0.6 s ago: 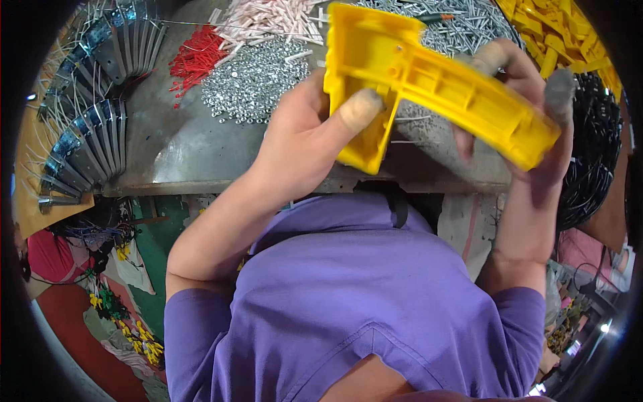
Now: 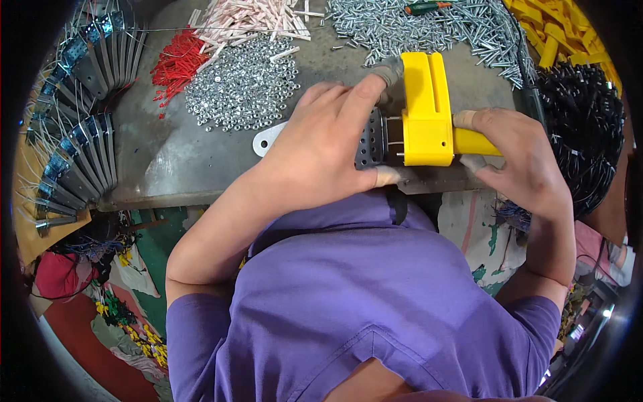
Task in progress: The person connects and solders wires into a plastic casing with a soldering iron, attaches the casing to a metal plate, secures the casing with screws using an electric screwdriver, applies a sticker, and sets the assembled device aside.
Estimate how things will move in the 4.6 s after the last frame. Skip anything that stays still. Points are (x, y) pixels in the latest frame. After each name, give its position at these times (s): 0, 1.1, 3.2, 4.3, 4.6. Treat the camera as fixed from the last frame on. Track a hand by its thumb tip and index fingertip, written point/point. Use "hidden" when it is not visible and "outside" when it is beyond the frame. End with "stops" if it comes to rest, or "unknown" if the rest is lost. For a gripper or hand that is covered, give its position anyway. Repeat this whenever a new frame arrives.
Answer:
yellow plastic casing: (434, 126) (392, 135) (394, 134) (394, 131) (379, 127)
metal plate with perforated guard: (337, 140) (319, 161) (319, 169) (315, 163) (304, 163)
dark green electric screwdriver: (532, 100) (533, 112) (506, 125) (507, 122) (507, 149)
left hand: (384, 173)/(385, 83) (372, 182)/(380, 110) (346, 143)/(353, 93) (349, 151)/(351, 96) (351, 177)/(358, 104)
right hand: (482, 163)/(470, 120) (532, 140)/(549, 122) (555, 128)/(537, 105) (556, 127)/(535, 102) (558, 160)/(546, 137)

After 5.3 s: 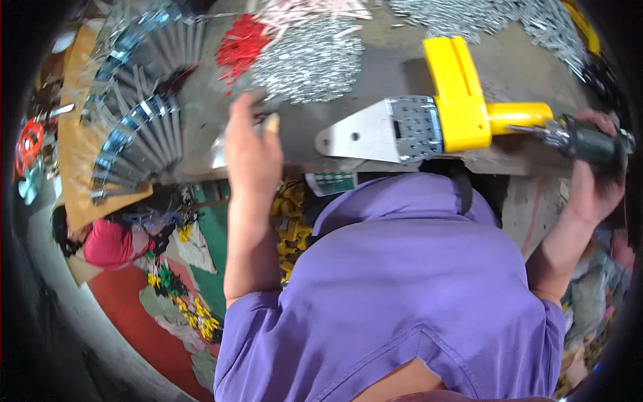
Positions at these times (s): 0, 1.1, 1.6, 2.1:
yellow plastic casing: (465, 109) (446, 108) (440, 101) (432, 91)
metal plate with perforated guard: (384, 132) (372, 132) (367, 126) (365, 114)
dark green electric screwdriver: (585, 141) (565, 141) (565, 137) (559, 124)
left hand: (270, 116)/(255, 96) (403, 157)/(411, 132) (408, 144)/(401, 130) (413, 131)/(404, 118)
right hand: (622, 154)/(613, 128) (611, 152)/(594, 123) (605, 141)/(589, 125) (587, 118)/(574, 106)

